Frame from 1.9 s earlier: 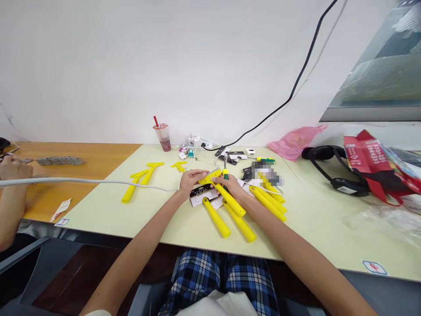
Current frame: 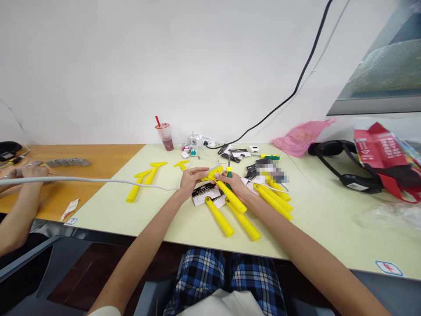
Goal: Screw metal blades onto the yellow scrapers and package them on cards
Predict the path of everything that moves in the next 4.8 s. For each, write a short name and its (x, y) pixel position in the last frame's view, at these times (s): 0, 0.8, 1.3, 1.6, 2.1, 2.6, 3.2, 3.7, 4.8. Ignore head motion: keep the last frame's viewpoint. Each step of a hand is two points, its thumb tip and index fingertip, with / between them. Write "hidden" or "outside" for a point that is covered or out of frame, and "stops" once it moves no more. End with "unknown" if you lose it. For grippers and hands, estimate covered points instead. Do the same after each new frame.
left hand: (209, 173)/(209, 169) (210, 173)/(209, 170) (210, 173)/(210, 171) (195, 160)/(195, 163) (196, 173)/(195, 172) (198, 174)/(196, 175) (211, 178)/(208, 178) (203, 168)/(203, 166) (190, 171)/(190, 172)

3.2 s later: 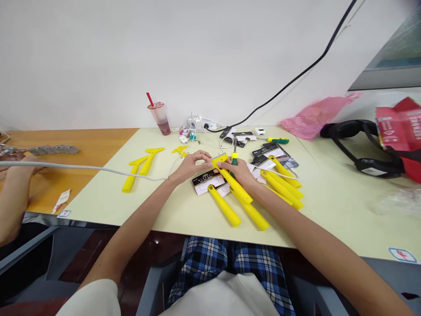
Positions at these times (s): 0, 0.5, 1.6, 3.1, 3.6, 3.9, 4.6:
small yellow clamp plate: hidden (180, 149) (185, 148) (216, 165) (216, 164) (216, 164) (228, 154)
left hand: (214, 165)/(211, 166) (205, 154)/(205, 152) (190, 157)/(189, 159) (214, 169)/(217, 171) (212, 169)/(218, 168) (212, 170)/(220, 168) (221, 169)/(226, 157)
right hand: (215, 163)/(229, 166) (215, 163)/(229, 166) (216, 165)/(229, 166) (211, 172)/(225, 172) (212, 171)/(226, 170) (212, 171)/(225, 170) (222, 156)/(234, 162)

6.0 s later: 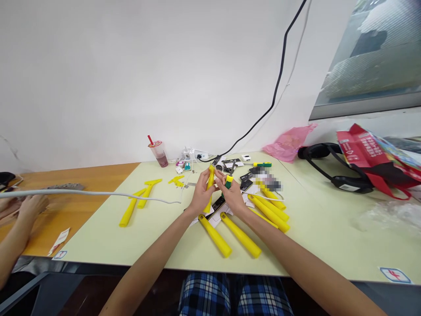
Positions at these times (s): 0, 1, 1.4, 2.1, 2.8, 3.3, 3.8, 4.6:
yellow scraper: (210, 186) (193, 196) stops
small yellow clamp plate: (211, 171) (205, 180) stops
left hand: (218, 183)/(213, 169) (195, 198)/(198, 179) (195, 198)/(199, 179) (193, 199)/(199, 181) (192, 199)/(198, 181) (192, 199)/(198, 179) (191, 197)/(197, 178) (194, 196)/(197, 179)

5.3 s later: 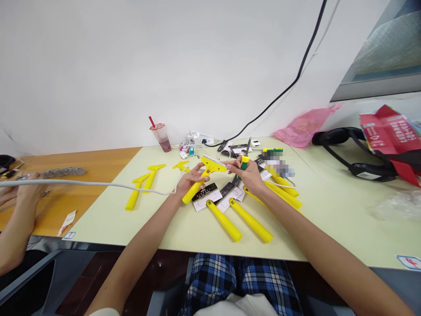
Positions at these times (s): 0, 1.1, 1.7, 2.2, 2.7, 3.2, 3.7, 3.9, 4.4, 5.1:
yellow scraper: (198, 183) (190, 177) (169, 168) (173, 169) (173, 170) (174, 170) stops
green and yellow screwdriver: (245, 161) (239, 161) (199, 161) (197, 165) (196, 166) (199, 160) (199, 166) (199, 164) (201, 163) (202, 160)
metal scraper blade: (214, 160) (204, 153) hidden hidden hidden hidden hidden hidden hidden hidden
small yellow clamp plate: (213, 166) (202, 158) (167, 151) (173, 152) (173, 152) (175, 153) (179, 156) stops
left hand: (202, 180)/(205, 164) (193, 172)/(194, 153) (168, 161)/(161, 150) (173, 163)/(167, 152) (174, 163)/(168, 152) (176, 163)/(170, 152) (180, 164)/(173, 155) stops
right hand: (226, 163)/(242, 169) (222, 162)/(235, 167) (197, 165)/(199, 164) (196, 168)/(195, 167) (195, 168)/(195, 167) (198, 162)/(197, 160) (197, 169)/(198, 168) (197, 167)/(198, 166) (199, 165)/(199, 164) (200, 163)/(200, 161)

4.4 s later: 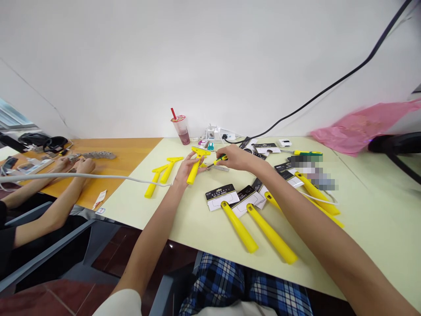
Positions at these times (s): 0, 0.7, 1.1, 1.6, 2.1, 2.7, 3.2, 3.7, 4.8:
yellow scraper: (195, 167) (193, 166) (191, 164) (190, 163) (189, 164) (190, 163) (193, 165) (212, 176) (215, 180)
green and yellow screwdriver: (219, 160) (220, 157) (236, 153) (245, 152) (245, 152) (245, 153) (249, 143) (247, 139) (239, 144)
small yellow clamp plate: (201, 153) (199, 152) (193, 149) (191, 148) (191, 148) (191, 149) (196, 150) (224, 160) (230, 164)
left hand: (200, 160)/(196, 149) (198, 159)/(193, 150) (193, 157)/(186, 147) (192, 156)/(186, 147) (192, 156)/(186, 147) (192, 157)/(187, 146) (196, 157)/(191, 149) (218, 169)/(216, 159) (222, 173)/(222, 160)
right hand: (217, 163)/(217, 161) (218, 160)/(218, 158) (232, 158)/(234, 157) (242, 158)/(243, 155) (242, 158)/(244, 154) (242, 159)/(244, 155) (245, 148)/(247, 146) (240, 145)/(242, 144) (234, 150)/(235, 148)

